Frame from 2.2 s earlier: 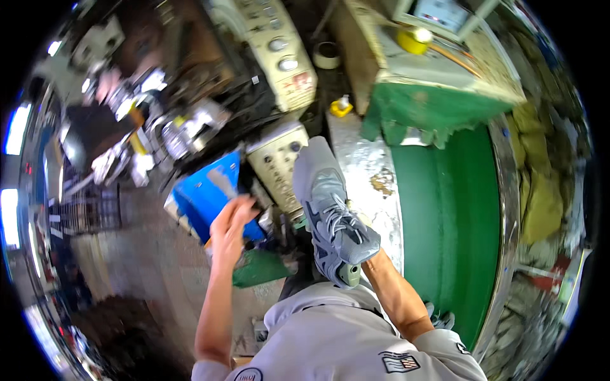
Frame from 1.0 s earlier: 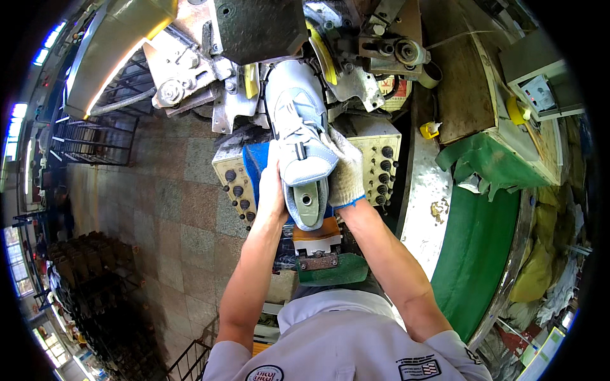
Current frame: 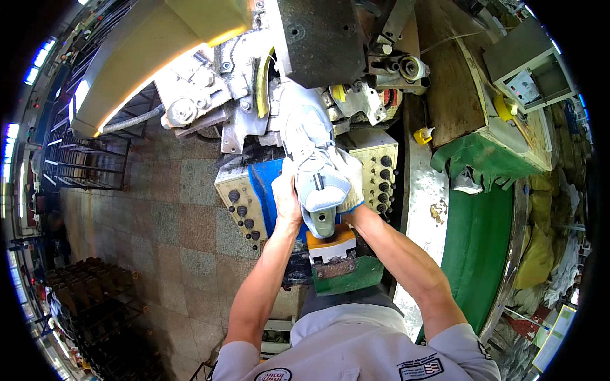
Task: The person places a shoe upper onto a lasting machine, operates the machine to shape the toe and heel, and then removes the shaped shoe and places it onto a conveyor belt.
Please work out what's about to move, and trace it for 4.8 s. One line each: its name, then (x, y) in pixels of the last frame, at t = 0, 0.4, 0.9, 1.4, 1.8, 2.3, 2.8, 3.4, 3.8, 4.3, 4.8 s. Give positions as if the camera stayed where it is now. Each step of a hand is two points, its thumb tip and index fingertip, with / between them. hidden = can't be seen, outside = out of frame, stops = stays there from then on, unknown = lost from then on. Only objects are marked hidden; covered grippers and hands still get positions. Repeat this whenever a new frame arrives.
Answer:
gray sneaker upper on a last: (314, 160) (313, 176) (314, 165) (296, 184) (289, 182) (305, 156) (302, 239) hidden hidden hidden hidden
gray sneaker upper on a last: (466, 183) (466, 183) (466, 183) (468, 190) (472, 194) (428, 209) (355, 207) (317, 165) (313, 161) (320, 166) (321, 179)
left hand: (286, 165)/(306, 161) (283, 166)/(297, 171) (327, 186)/(312, 171) (294, 188)/(273, 177) (285, 191)/(264, 180) (310, 188)/(289, 169) (308, 186)/(295, 165) (290, 166)/(296, 162) (282, 163)/(299, 171) (295, 165)/(307, 168) (299, 213)/(285, 203)
right hand: (323, 162)/(319, 149) (339, 157)/(332, 149) (434, 213)/(427, 212) (459, 186)/(455, 195) (466, 193)/(461, 189) (435, 202)/(417, 197) (373, 189)/(350, 175) (336, 146)/(323, 143) (334, 149)/(319, 154) (332, 151)/(322, 158) (390, 169)/(375, 163)

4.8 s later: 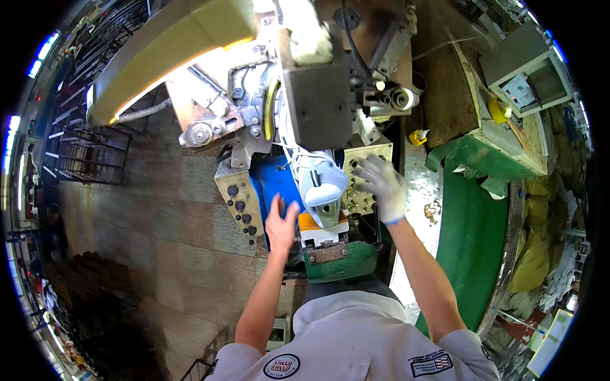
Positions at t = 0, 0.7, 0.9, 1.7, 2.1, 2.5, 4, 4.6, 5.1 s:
gray sneaker upper on a last: hidden (271, 257) (295, 267) (429, 265) (416, 273) (410, 281) (405, 276) (424, 253) (444, 269)
left hand: (295, 208)/(282, 197) (271, 275)/(264, 260) (277, 304)/(286, 272) (476, 226)/(472, 220) (468, 233)/(461, 246) (458, 252)/(455, 255) (446, 264)/(444, 252) (396, 206)/(390, 199) (331, 232)/(324, 228)
right hand: (385, 166)/(371, 160) (413, 218)/(398, 204) (400, 247)/(368, 212) (456, 262)/(446, 228) (438, 280)/(438, 247) (438, 284)/(432, 257) (444, 274)/(433, 256) (458, 235)/(449, 232) (415, 234)/(414, 236)

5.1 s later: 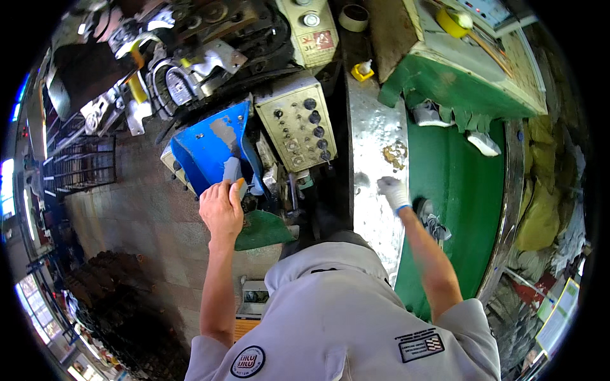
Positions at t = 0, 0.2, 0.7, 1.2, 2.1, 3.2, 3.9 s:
left hand: (230, 191)/(226, 188) (236, 187)/(234, 186) (241, 192)/(233, 189) (245, 190)/(235, 186) (203, 223)/(220, 224) (211, 221)/(223, 224) (220, 204)/(205, 194)
right hand: (371, 182)/(374, 184) (333, 184)/(333, 188) (330, 176)/(330, 174) (337, 178)/(334, 178) (341, 187)/(339, 188) (335, 183)/(333, 183) (336, 187)/(335, 187)

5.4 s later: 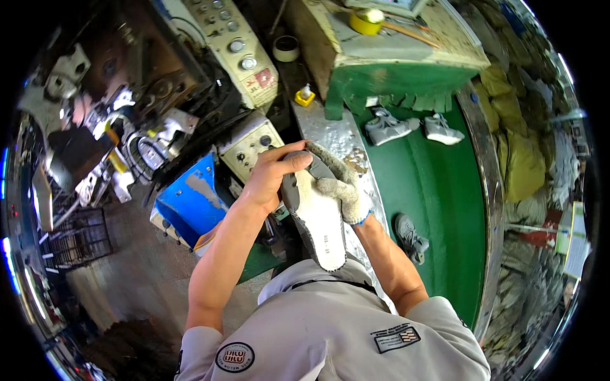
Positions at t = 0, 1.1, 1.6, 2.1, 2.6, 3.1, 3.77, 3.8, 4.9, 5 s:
gray sneaker upper on a last: (315, 210) (421, 221) stops
gray sneaker upper on a last: (389, 127) (393, 132) (285, 178) (171, 197) (159, 184) (164, 182) (168, 188) (168, 195) (151, 182) (152, 196)
gray sneaker upper on a last: (442, 130) (442, 130) (442, 130) (442, 130) (442, 130) (442, 130) (442, 130) (442, 130) (453, 150) (447, 148)
left hand: (309, 156)/(311, 145) (290, 227)/(289, 223) (240, 158)/(244, 151) (162, 193)/(159, 185) (159, 191)/(169, 181) (163, 191)/(172, 181) (160, 190)/(178, 183) (159, 192)/(176, 185) (159, 206)/(149, 204) (161, 211)/(147, 210)
right hand: (322, 185)/(314, 148) (385, 129)/(386, 135) (308, 164)/(294, 166) (189, 176)/(187, 163) (175, 169)/(173, 164) (185, 181)/(179, 169) (183, 169)/(187, 162) (184, 167)/(189, 160) (432, 153)/(433, 146) (441, 146)/(435, 144)

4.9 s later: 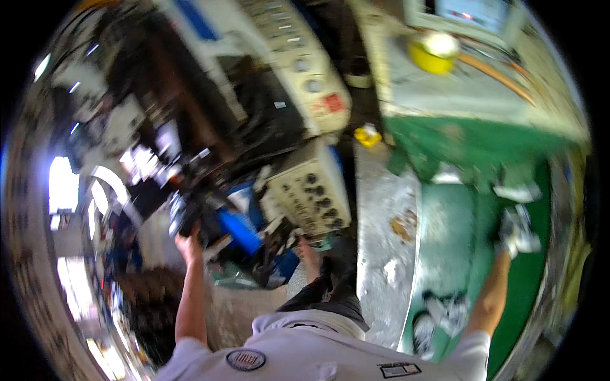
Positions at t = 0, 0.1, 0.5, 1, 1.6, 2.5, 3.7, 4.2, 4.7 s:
gray sneaker upper on a last: (186, 211) (185, 224) (186, 229) (180, 224) (206, 277) hidden hidden (230, 279) (285, 271)
gray sneaker upper on a last: (518, 231) (514, 223) (483, 243) (262, 257) (200, 235) (203, 215) (246, 255) stops
left hand: (192, 230)/(185, 225) (192, 235)/(182, 230) (199, 234)/(187, 229) (201, 233)/(192, 224) (191, 222)/(194, 210) (191, 213)/(206, 214) (265, 269)/(267, 261) (218, 294)/(216, 287) (230, 289)/(240, 286)
right hand: (498, 223)/(502, 214) (511, 215)/(506, 211) (492, 252)/(484, 235) (296, 252)/(290, 236) (207, 219)/(211, 208) (201, 212)/(206, 204) (294, 244)/(302, 232) (276, 258)/(286, 243) (249, 262)/(228, 255)

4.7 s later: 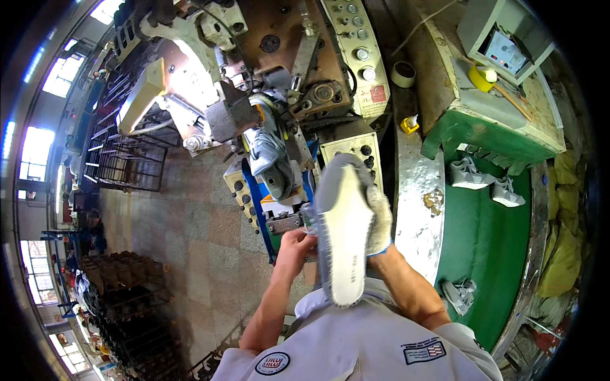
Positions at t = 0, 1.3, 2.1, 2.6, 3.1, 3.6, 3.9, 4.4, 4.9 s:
gray sneaker upper on a last: (341, 229) (464, 300) (464, 300) (464, 300) (464, 300) (464, 300) hidden hidden hidden
gray sneaker upper on a last: (270, 152) (270, 152) (270, 152) (270, 152) (270, 152) (280, 181) (285, 194) (290, 208) (223, 224)
gray sneaker upper on a last: (469, 175) (478, 186) (326, 175) (263, 138) (265, 140) (272, 145) (272, 144) (277, 150) (277, 150)
left hand: (313, 232)/(319, 232) (319, 210)/(318, 205) (302, 159)/(304, 159) (257, 147)/(251, 138) (266, 154)/(276, 148) (272, 154)/(283, 151) (275, 156)/(284, 153) (307, 221)/(298, 210) (257, 244)/(238, 237)
right hand: (374, 189)/(337, 184) (462, 179)/(462, 192) (349, 167)/(338, 165) (291, 126)/(285, 128) (290, 130)/(285, 134) (288, 140)/(293, 147) (301, 132)/(297, 145) (388, 193)/(385, 189) (303, 219)/(313, 193)

